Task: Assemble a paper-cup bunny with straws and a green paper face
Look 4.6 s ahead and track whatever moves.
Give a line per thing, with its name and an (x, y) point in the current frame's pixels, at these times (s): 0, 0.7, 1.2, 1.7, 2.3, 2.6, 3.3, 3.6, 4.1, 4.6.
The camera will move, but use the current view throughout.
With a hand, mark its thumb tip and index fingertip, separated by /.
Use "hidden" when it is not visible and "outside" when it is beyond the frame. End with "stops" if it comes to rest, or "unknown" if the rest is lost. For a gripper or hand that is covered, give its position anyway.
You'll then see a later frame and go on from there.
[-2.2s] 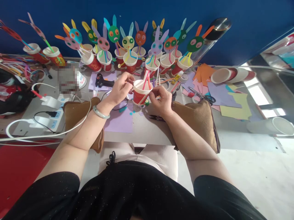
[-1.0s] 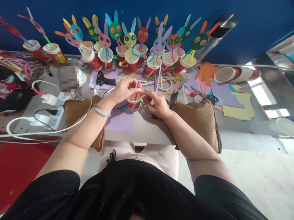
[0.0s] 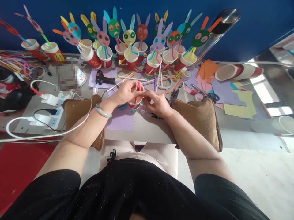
red paper cup with pink straws: (135, 100) (134, 101) (138, 92) (144, 95) (140, 92) (135, 100) (137, 104) (138, 105) stops
left hand: (146, 94)/(141, 92) (144, 87)/(146, 89) (136, 78)/(138, 80) (140, 90)/(136, 86) (135, 80)/(137, 81) (143, 87)/(140, 85) (147, 89)/(144, 89) (149, 92)/(146, 92) (147, 91)/(145, 90) (150, 92)/(145, 92)
right hand: (144, 100)/(140, 97) (144, 100)/(143, 99) (149, 95)/(148, 95) (151, 92)/(155, 91) (147, 93)/(154, 91) (145, 99)/(146, 98) (142, 97)/(144, 97) (141, 98)/(145, 97) (142, 98)/(147, 97) (141, 97)/(149, 97)

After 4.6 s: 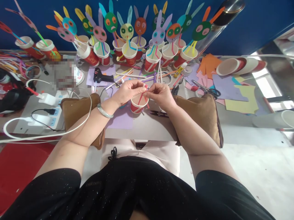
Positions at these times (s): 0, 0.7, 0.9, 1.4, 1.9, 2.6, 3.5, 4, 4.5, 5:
red paper cup with pink straws: (139, 103) (138, 104) (137, 102) (136, 102) (137, 102) (135, 99) stops
left hand: (149, 89)/(144, 89) (150, 92)/(142, 88) (149, 90)/(141, 87) (147, 95)/(139, 89) (148, 93)/(142, 88) (145, 89)/(139, 85) (144, 92)/(138, 85) (144, 82)/(139, 81) (145, 82)/(140, 83) (143, 84)/(138, 82)
right hand: (140, 94)/(148, 94) (142, 94)/(146, 97) (141, 99)/(144, 96) (140, 104)/(144, 96) (138, 109)/(143, 96) (141, 100)/(143, 92) (140, 97)/(143, 96) (141, 99)/(142, 93) (142, 99)/(142, 93) (144, 95)/(139, 91)

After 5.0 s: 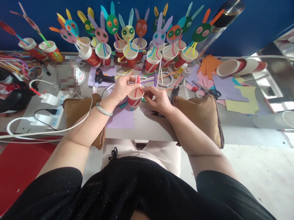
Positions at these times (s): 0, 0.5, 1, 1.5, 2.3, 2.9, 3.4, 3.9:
red paper cup with pink straws: (135, 98) (135, 98) (135, 97) (135, 96) (139, 101) (139, 101) (127, 72) hidden
left hand: (143, 85)/(139, 83) (143, 86)/(139, 87) (144, 86)/(141, 86) (143, 86)/(140, 85) (152, 96)/(146, 93) (150, 93)/(145, 93) (118, 53)/(123, 58) unknown
right hand: (145, 95)/(140, 92) (145, 94)/(138, 90) (145, 95)/(139, 88) (151, 92)/(148, 88) (142, 90)/(147, 91) (149, 84)/(149, 87) (160, 77)/(161, 79) (275, 62)/(275, 61)

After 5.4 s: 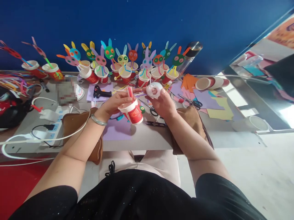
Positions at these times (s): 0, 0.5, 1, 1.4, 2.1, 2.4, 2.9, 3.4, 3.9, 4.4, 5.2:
red paper cup with pink straws: (132, 112) (137, 119) (136, 117) (136, 118) (134, 117) (134, 115) (134, 115) (137, 124) (139, 127) (137, 125) (135, 121)
clear plastic spool of thread: (154, 90) (147, 103) (144, 101) (144, 101) (143, 99) (143, 98) (146, 102) (152, 113) (151, 116) (150, 114) (147, 109)
left hand: (135, 99)/(137, 101) (144, 108)/(141, 110) (139, 103)/(137, 106) (141, 103)/(139, 105) (139, 99)/(135, 103) (138, 97)/(135, 101) (141, 100)/(140, 101) (147, 117)/(145, 118) (150, 120)/(147, 123) (147, 118)/(144, 120) (146, 111)/(143, 113)
right hand: (160, 87)/(151, 91) (149, 97)/(148, 108) (152, 103)/(148, 98) (149, 104)/(149, 104) (156, 99)/(154, 101) (159, 100)/(157, 102) (158, 99)/(156, 99) (155, 99)/(151, 99) (151, 104)/(148, 103) (156, 102)/(153, 100) (154, 99)/(155, 96)

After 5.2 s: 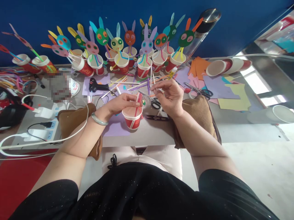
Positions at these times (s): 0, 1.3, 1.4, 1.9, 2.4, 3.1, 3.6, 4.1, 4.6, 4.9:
red paper cup with pink straws: (132, 117) (136, 114) (136, 114) (137, 115) (137, 113) (140, 116) (139, 115) (139, 115) (138, 114) (136, 115)
right hand: (152, 90)/(154, 87) (141, 104)/(144, 104) (142, 106)/(145, 106) (142, 105)/(144, 107) (143, 105)/(144, 107) (143, 106)/(144, 108) (141, 106)/(146, 108) (141, 105)/(147, 107) (141, 110)/(145, 110) (142, 110)/(145, 111)

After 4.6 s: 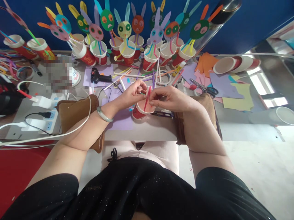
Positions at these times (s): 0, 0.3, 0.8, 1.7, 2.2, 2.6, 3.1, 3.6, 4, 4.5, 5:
red paper cup with pink straws: (143, 109) (141, 109) (140, 109) (141, 109) (142, 109) (142, 112) (140, 109) (137, 110) stops
left hand: (150, 97)/(147, 91) (147, 99)/(149, 95) (150, 97)/(145, 96) (150, 96)/(141, 95) (150, 93)/(142, 89) (148, 93)/(143, 91) (151, 93)/(145, 93) (151, 94)/(145, 93) (151, 97)/(145, 92) (151, 95)/(148, 92) (150, 89)/(147, 91)
right hand: (148, 104)/(151, 104) (148, 104)/(151, 105) (149, 101)/(153, 102) (148, 98)/(152, 98) (149, 97)/(151, 98) (148, 97)/(151, 98) (147, 96)/(151, 97) stops

